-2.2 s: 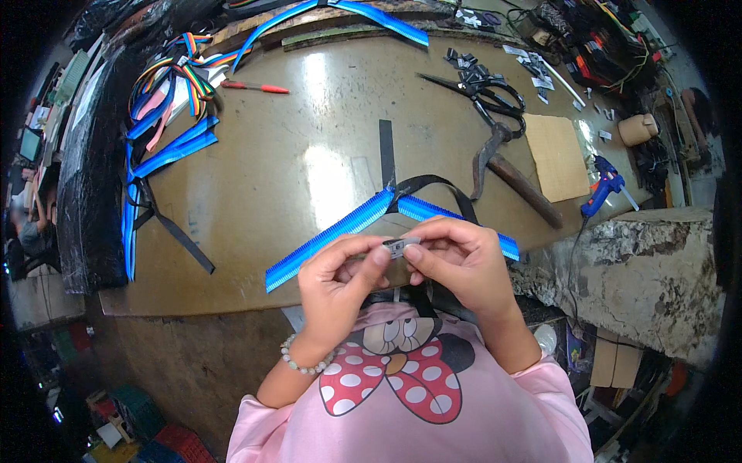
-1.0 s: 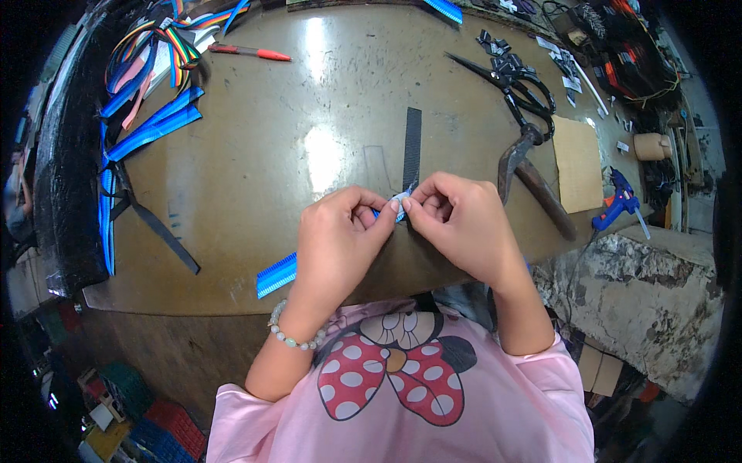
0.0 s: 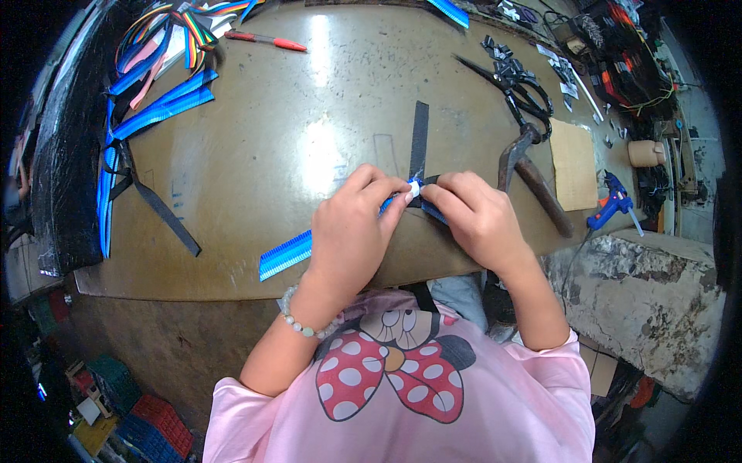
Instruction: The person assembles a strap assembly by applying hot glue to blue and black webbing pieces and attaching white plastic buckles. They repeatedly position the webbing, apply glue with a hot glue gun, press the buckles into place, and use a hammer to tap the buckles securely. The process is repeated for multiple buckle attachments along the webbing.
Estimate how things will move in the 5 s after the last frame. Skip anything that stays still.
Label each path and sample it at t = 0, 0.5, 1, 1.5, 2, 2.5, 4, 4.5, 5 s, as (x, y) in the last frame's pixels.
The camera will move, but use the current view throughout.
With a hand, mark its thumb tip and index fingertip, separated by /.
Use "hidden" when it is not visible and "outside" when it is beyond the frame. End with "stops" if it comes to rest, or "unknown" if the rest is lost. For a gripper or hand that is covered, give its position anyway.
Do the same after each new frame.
left hand: (404, 199)/(401, 191) (406, 197)/(397, 189) (403, 199)/(399, 189) (404, 196)/(400, 189) (407, 192)/(398, 185) (408, 191)/(400, 185) (402, 203)/(400, 189) (388, 226)/(414, 199) (382, 216)/(382, 201)
right hand: (442, 210)/(433, 193) (444, 218)/(433, 194) (435, 206)/(423, 187) (446, 203)/(429, 181) (447, 206)/(440, 185) (443, 211)/(433, 192) (450, 222)/(438, 201) (443, 218)/(435, 198) (610, 228)/(606, 247)

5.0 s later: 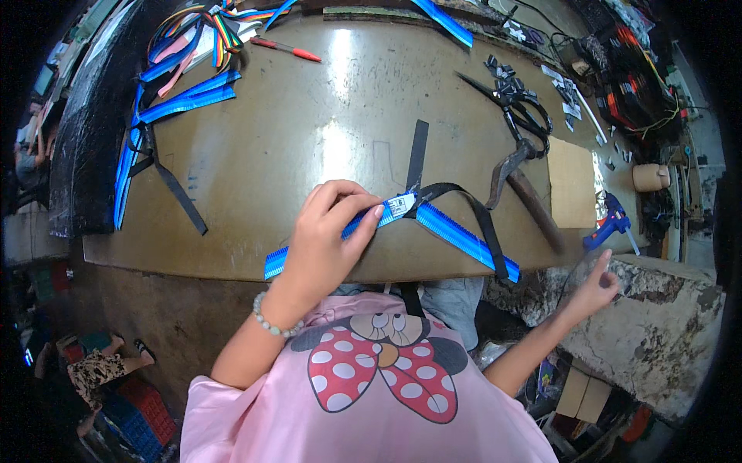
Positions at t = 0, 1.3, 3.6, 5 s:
blue hot glue gun: (612, 221) (462, 177) (594, 188) (594, 188)
wooden-handled hammer: (524, 190) (524, 190) (524, 190) (496, 220)
right hand: (607, 248)/(602, 268) (468, 206)/(475, 167) (429, 244)/(412, 206) (450, 251)/(470, 232)

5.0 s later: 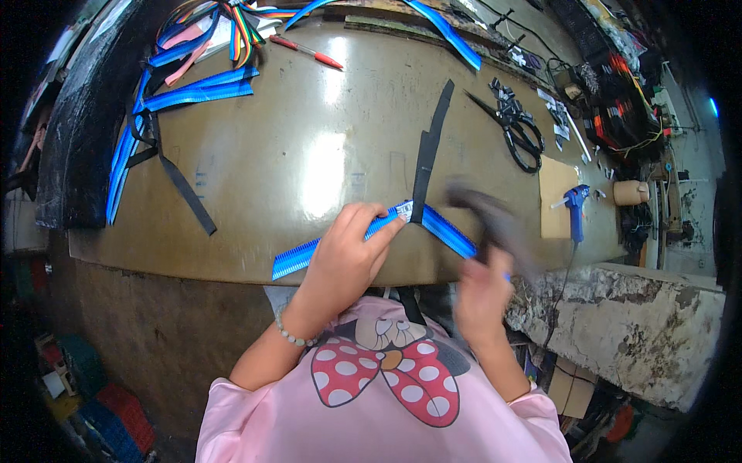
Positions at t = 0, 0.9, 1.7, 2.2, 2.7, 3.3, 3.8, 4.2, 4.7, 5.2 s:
blue and black webbing strap: (416, 212) (415, 211) (374, 190) (357, 209) (401, 214) (414, 11) (459, 9) outside stops
blue and black webbing strap: hidden outside outside outside (418, 203) outside (459, 3) outside stops
blue and black webbing strap: hidden hidden hidden hidden hidden hidden (138, 103) hidden (38, 254) (146, 122)
blue and black webbing strap: hidden hidden hidden hidden hidden hidden hidden (160, 96) (195, 73) (127, 113)
wooden-handled hammer: (496, 229) (450, 205) (516, 135) (523, 163) (530, 207) (530, 207) hidden hidden hidden hidden
left hand: (386, 241)/(394, 225) (389, 236)/(395, 217) (382, 201)/(367, 184) (358, 205)/(357, 210) (349, 154)/(398, 201) (174, 89)/(191, 85) (132, 107)/(130, 109) unknown
right hand: (456, 256)/(472, 240) (450, 220)/(457, 231) (512, 110)/(527, 95) (408, 5)/(413, 7) (431, 212)/(430, 193) (449, 19)/(449, 36) (455, 7)/(468, 1) (169, 106)/(176, 95) (211, 86)/(211, 74) (148, 120)/(159, 101)

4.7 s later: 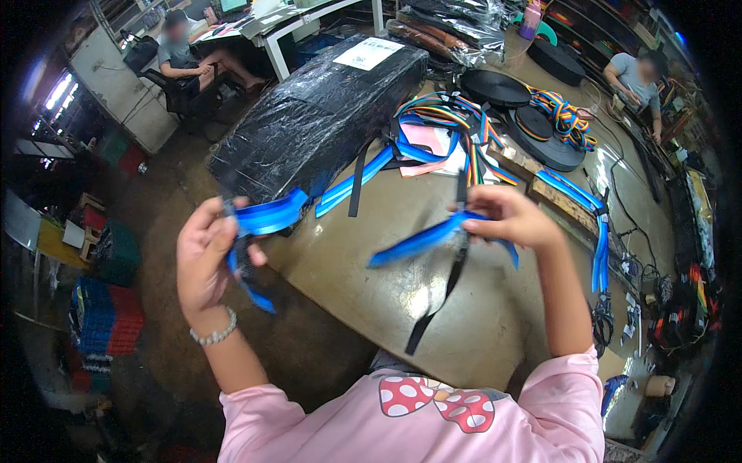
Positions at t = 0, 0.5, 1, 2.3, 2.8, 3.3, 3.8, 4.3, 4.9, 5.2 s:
blue and black webbing strap: (235, 222) (431, 238) (409, 254) stops
blue and black webbing strap: (463, 218) (455, 250) (417, 260) (410, 250) (410, 250) (410, 250) (410, 250) (410, 250) (405, 251) (415, 252)
blue and black webbing strap: (392, 148) (392, 148) (392, 148) (386, 172) (364, 211) (348, 236) (357, 214) (398, 194) (381, 169) (381, 169)
blue and black webbing strap: (394, 142) (394, 142) (394, 142) (405, 156) (392, 169) (407, 171) (518, 248) (407, 189) (379, 164) (379, 164)
left hand: (226, 219)/(239, 200) (423, 239)/(433, 231) (408, 266)/(413, 255) (392, 182)/(384, 177) (370, 225)/(369, 213) (353, 245)/(354, 234) (353, 215)/(365, 219) (400, 200)/(402, 196) (394, 251)/(388, 243) (403, 257)/(397, 248)
right hand: (465, 232)/(463, 217) (462, 263)/(462, 247) (447, 273)/(456, 277) (407, 156)/(407, 151) (392, 177)/(398, 165) (412, 180)/(408, 168) (524, 257)/(499, 227) (432, 203)/(444, 188) (416, 257)/(420, 244) (427, 259)/(428, 249)

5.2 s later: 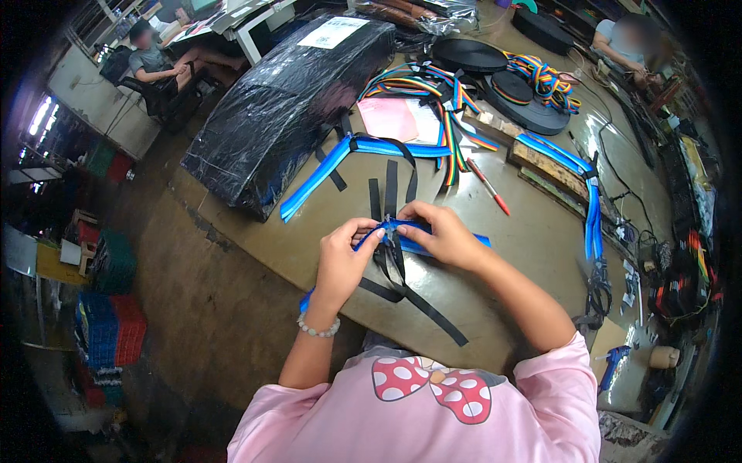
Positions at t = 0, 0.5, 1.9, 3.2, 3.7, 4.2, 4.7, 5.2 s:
blue and black webbing strap: (390, 226) (390, 225) (550, 326) (535, 345) (544, 338) (531, 319) (529, 306) (518, 304)
left hand: (379, 232)/(373, 224) (383, 228)/(378, 223) (541, 327)/(539, 315) (545, 357)/(528, 356) (559, 348)/(546, 368) (541, 322)/(523, 333) (541, 304)/(534, 293) (500, 337)/(517, 320)
right hand: (404, 232)/(405, 222) outside (523, 364)/(538, 360) (537, 358)/(520, 364) (563, 343)/(554, 357) (533, 331)/(521, 338) (498, 425)/(501, 404) (596, 363)/(615, 356)

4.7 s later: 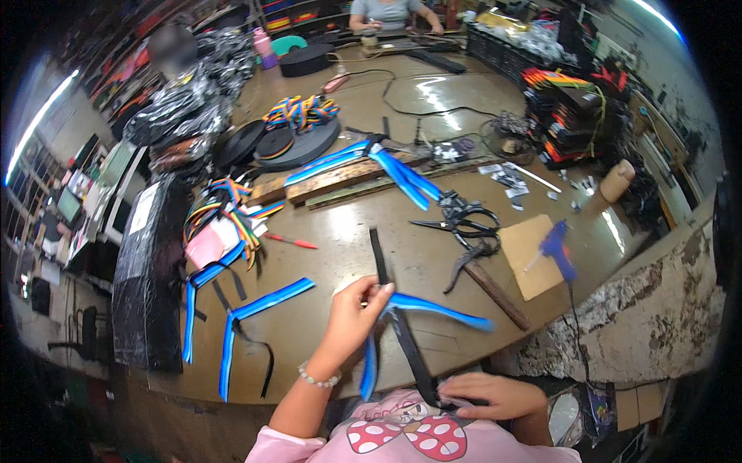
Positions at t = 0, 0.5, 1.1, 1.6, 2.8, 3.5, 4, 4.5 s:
blue hot glue gun: (556, 245) (552, 239) (573, 256) (566, 245) stops
left hand: (391, 291)/(384, 286) (395, 340)/(394, 317) (394, 334)/(391, 311) (398, 281)/(403, 271) (487, 181)/(498, 176) (510, 164)/(510, 159) (512, 195)/(507, 190) (469, 154)/(476, 164)
right hand: (460, 411)/(450, 391) (546, 264)/(558, 240) (579, 259)/(587, 250) (559, 259)/(566, 259) (554, 268)/(562, 264) (554, 269)/(562, 265) (556, 267)/(561, 266) (565, 262)/(580, 250)

